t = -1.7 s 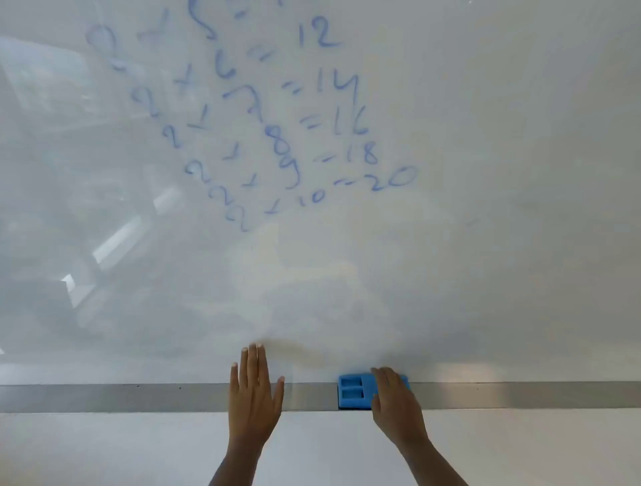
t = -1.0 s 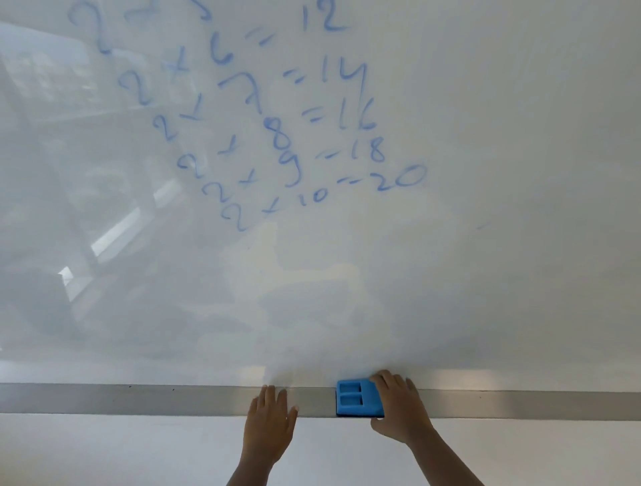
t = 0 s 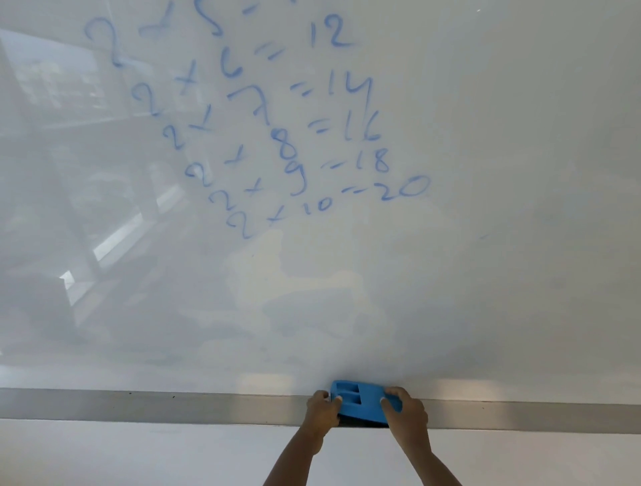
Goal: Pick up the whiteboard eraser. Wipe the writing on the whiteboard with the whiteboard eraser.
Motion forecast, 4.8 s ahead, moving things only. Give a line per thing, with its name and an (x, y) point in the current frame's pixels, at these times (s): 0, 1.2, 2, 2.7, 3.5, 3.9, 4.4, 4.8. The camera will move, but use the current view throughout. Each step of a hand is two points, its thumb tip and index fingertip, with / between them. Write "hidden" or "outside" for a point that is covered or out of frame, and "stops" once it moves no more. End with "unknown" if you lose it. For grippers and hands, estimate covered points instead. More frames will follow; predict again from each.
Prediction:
blue whiteboard eraser: (368, 402) (390, 79) outside outside outside outside outside outside
left hand: (338, 398)/(331, 395) (144, 151)/(97, 107) (74, 40)/outside outside outside outside outside outside
right hand: (384, 398)/(387, 391) (389, 109)/(391, 55) outside outside outside outside outside outside

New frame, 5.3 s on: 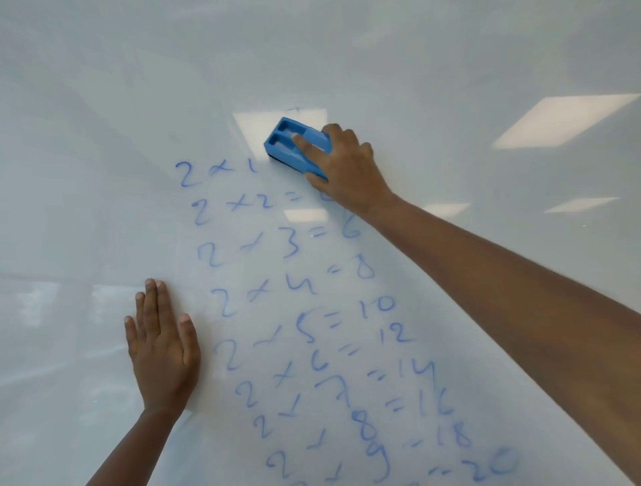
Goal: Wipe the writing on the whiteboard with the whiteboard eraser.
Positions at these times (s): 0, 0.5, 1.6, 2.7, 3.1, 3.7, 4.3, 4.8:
blue whiteboard eraser: (306, 151) (292, 123) (356, 236) (392, 405) (430, 296) (469, 453) outside (413, 467)
left hand: (182, 316)/(158, 284) (184, 317)/(158, 284) (186, 326)/(163, 294) (197, 375)/(177, 338) (199, 376)/(178, 339) (217, 385)/(187, 349) (229, 396)/(202, 358) (232, 393)/(203, 357)
right hand: (309, 165)/(299, 125) (295, 137)/(289, 97) (362, 246)/(342, 221) (404, 406)/(378, 391) (436, 308)/(421, 283) (484, 433)/(447, 435) (519, 478)/(476, 481) (421, 470)/(396, 453)

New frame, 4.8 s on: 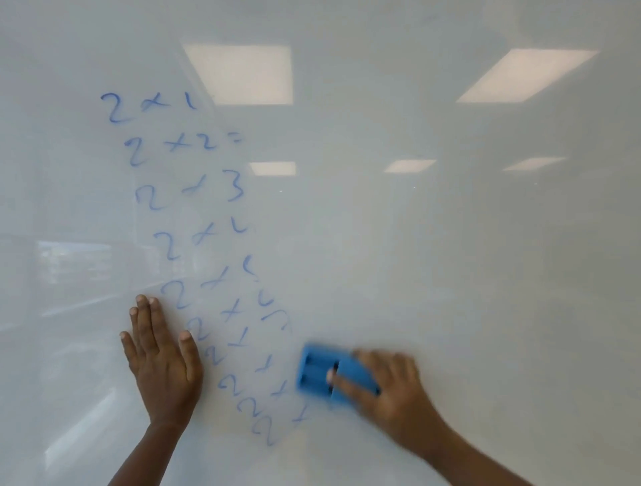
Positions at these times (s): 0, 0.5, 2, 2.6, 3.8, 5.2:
blue whiteboard eraser: (345, 378) (314, 222) (284, 247) (310, 412) (203, 272) (199, 132)
left hand: (181, 329)/(152, 298) (235, 280)/(208, 240) (294, 251)/(293, 224) (302, 398)/(335, 403) (220, 277)/(201, 251) (216, 143)/(194, 106)
right hand: (351, 380)/(331, 369) (321, 239)/(310, 212) (378, 222)/(376, 190) (380, 222)/(377, 189) (381, 225)/(377, 193) (382, 227)/(378, 195)

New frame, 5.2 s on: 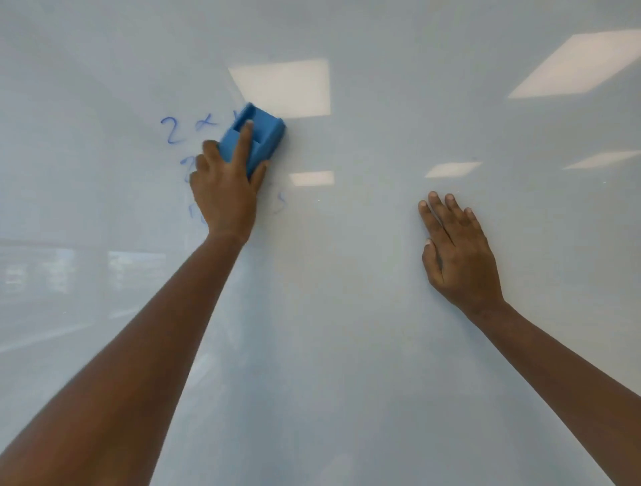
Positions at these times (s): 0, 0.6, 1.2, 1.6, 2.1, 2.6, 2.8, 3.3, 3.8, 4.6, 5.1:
blue whiteboard eraser: (246, 147) (281, 147) (239, 127) (183, 138) (257, 136) (143, 152) (148, 154) (158, 149) (155, 150) (172, 169) (298, 216)
left hand: (262, 158)/(242, 123) (289, 160)/(281, 127) (252, 132)/(219, 93) (199, 138)/(159, 110) (271, 143)/(247, 101) (159, 146)/(111, 126) (164, 146)/(118, 127) (170, 141)/(131, 119) (167, 139)/(130, 117) (186, 161)/(148, 137) (300, 234)/(298, 199)

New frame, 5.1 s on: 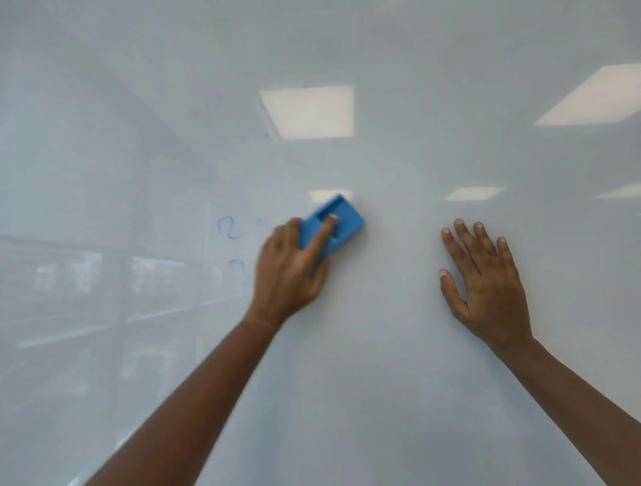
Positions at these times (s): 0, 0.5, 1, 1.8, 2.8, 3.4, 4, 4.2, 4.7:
blue whiteboard eraser: (320, 236) (301, 261) (194, 249) (210, 265) (304, 237) (316, 245) (388, 127) (289, 160) (566, 107)
left hand: (322, 254)/(322, 220) (312, 278)/(303, 239) (210, 248)/(184, 223) (227, 264)/(202, 239) (310, 254)/(306, 219) (313, 262)/(303, 215) (262, 232)/(221, 205) (261, 234)/(222, 204) (259, 238)/(224, 206)
right hand: (447, 266)/(451, 229) (445, 266)/(451, 229) (444, 267)/(450, 230) (446, 265)/(451, 230) (446, 266)/(449, 231) (339, 268)/(320, 230) (371, 151)/(385, 104) (294, 180)/(279, 138) (541, 124)/(578, 81)

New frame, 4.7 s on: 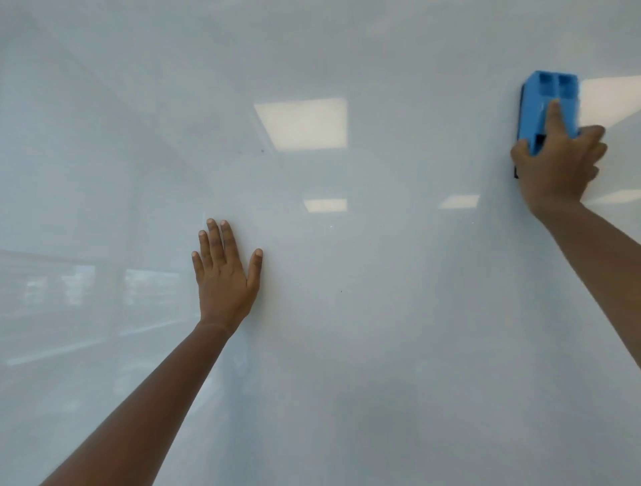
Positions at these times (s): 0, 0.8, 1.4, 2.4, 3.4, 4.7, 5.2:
blue whiteboard eraser: (547, 124) (376, 212) (319, 295) (464, 333) (388, 298) (300, 178) (294, 184)
left hand: (255, 252)/(220, 221) (233, 274)/(222, 243) (222, 267)/(219, 240) (253, 311)/(236, 283) (321, 328)/(303, 284) (307, 192)/(295, 154) (305, 198)/(293, 159)
right hand: (525, 140)/(558, 100) (378, 245)/(372, 201) (312, 346)/(311, 294) (427, 354)/(454, 324) (393, 333)/(391, 290) (440, 301)/(421, 269) (439, 301)/(421, 269)

